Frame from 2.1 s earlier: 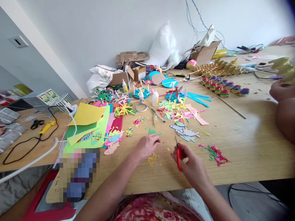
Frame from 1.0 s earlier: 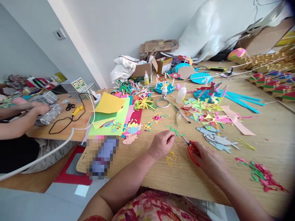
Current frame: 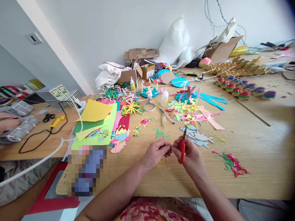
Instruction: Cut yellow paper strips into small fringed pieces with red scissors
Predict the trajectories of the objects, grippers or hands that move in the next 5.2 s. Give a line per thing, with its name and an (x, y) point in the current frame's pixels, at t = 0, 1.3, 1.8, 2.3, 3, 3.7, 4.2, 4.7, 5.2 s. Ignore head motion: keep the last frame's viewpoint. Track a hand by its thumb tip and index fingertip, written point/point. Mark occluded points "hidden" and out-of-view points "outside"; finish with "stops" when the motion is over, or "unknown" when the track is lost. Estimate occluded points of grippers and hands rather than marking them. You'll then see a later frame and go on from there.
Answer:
red scissors: (183, 147) (180, 147) (179, 150) (177, 150) (171, 164) (171, 165) (171, 167) (171, 168) (170, 169)
small yellow paper piece: (171, 147) (169, 146) (168, 149) (167, 149) (160, 145) (161, 147) (160, 148) (159, 149) (157, 148)
left hand: (173, 146)/(174, 150) (169, 148)/(169, 150) (165, 150)/(166, 153) (166, 151)/(167, 154) (161, 145)/(161, 151) (163, 149)/(162, 153) (161, 150)/(160, 155) (159, 151)/(158, 156) (157, 150)/(157, 154)
right hand: (172, 147)/(176, 144) (169, 146)/(173, 144) (170, 150)/(172, 148) (170, 149)/(170, 149) (167, 160)/(171, 164) (168, 161)/(171, 166) (167, 162)/(170, 168) (167, 162)/(172, 171) (165, 163)/(172, 172)

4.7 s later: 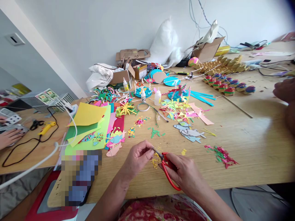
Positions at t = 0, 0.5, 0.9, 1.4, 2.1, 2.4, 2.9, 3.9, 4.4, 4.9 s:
red scissors: (167, 166) (165, 167) (165, 168) (165, 167) (165, 168) (167, 168) (160, 155) (166, 150) (166, 152) (163, 167)
right hand: (163, 161)/(168, 169) (161, 162)/(167, 170) (159, 164)/(167, 171) (158, 164)/(166, 170) (160, 164)/(169, 172) (158, 166)/(166, 171) (155, 152)/(156, 154) (157, 153)/(158, 150) (156, 152)/(158, 150) (156, 164)/(164, 169)

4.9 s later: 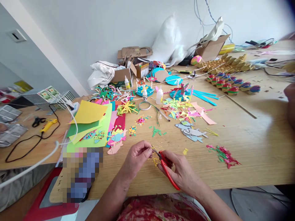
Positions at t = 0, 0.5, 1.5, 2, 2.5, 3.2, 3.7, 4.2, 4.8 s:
red scissors: (165, 166) (164, 165) (165, 167) (166, 167) (166, 167) (167, 167) (190, 153) (184, 152) (182, 152)
small yellow paper piece: (153, 147) (153, 148) (150, 147) (148, 146) (133, 128) hidden hidden hidden hidden
left hand: (153, 150)/(153, 154) (152, 151)/(153, 155) (149, 150)/(150, 153) (147, 149)/(148, 153) (131, 130)/(132, 134) (147, 150)/(160, 152) (149, 153)/(158, 154) (159, 159)/(167, 160) (159, 161)/(168, 162)
right hand: (158, 163)/(165, 168) (158, 162)/(166, 169) (159, 164)/(168, 172) (160, 163)/(168, 171) (165, 164)/(166, 167) (167, 163)/(170, 167) (189, 152)/(187, 151) (184, 150)/(182, 151) (182, 150)/(180, 152)

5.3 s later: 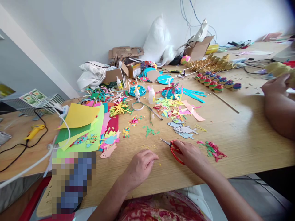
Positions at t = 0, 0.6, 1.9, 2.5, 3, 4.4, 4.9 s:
red scissors: (174, 149) (178, 146) (163, 140) (162, 141) (164, 140) (161, 142) (162, 143)
small yellow paper scrap: hidden (168, 146) (154, 139) (152, 142) stops
left hand: (153, 160)/(160, 161) (157, 152)/(161, 146) (156, 140)/(156, 141) (152, 143)/(156, 141) (153, 143)/(154, 143) (152, 142)/(154, 143) (151, 144)/(154, 146)
right hand: (175, 148)/(173, 149) (169, 148)/(170, 145) (153, 142)/(157, 138) (152, 144)/(156, 139) (153, 144)/(158, 138) (154, 142)/(156, 141) (152, 143)/(156, 142)

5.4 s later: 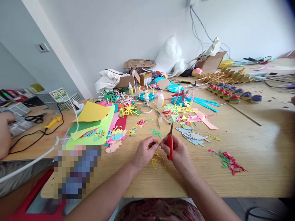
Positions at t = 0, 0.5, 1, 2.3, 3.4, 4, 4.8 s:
red scissors: (170, 143) (168, 153) (166, 152) (169, 156) (166, 156) stops
small yellow paper scrap: (159, 144) (154, 139) (157, 133) (155, 136) (153, 138) stops
left hand: (158, 144)/(160, 147) (156, 138)/(155, 140) (158, 134)/(160, 137) (159, 138)/(159, 140) (156, 139)/(156, 141) stops
right hand: (159, 143)/(164, 143) (161, 149)/(165, 154) (161, 147)/(164, 151) (164, 150)/(170, 157) (162, 151)/(166, 156) (162, 151)/(168, 157) (161, 151)/(164, 154)

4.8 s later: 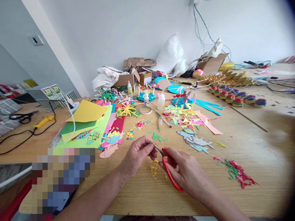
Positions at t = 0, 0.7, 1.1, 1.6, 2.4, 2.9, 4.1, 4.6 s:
red scissors: (167, 165) (173, 156) (170, 151) (168, 156) (168, 150) (168, 169) (170, 171) (173, 173)
small yellow paper scrap: (154, 144) (155, 147) (157, 149) (155, 148) (158, 149) (154, 146) stops
left hand: (155, 145)/(156, 149) (154, 145)/(153, 149) (156, 150)/(155, 154) (154, 149)/(153, 153) (157, 151)/(156, 156) (155, 147)/(155, 153) (156, 150)/(155, 154) (155, 151)/(154, 153)
right hand: (162, 159)/(165, 162) (161, 154)/(164, 154) (159, 150)/(160, 146) (159, 154)/(161, 154) (159, 150)/(161, 150) (161, 162)/(167, 169) (165, 165)/(173, 175) (166, 166)/(176, 177)

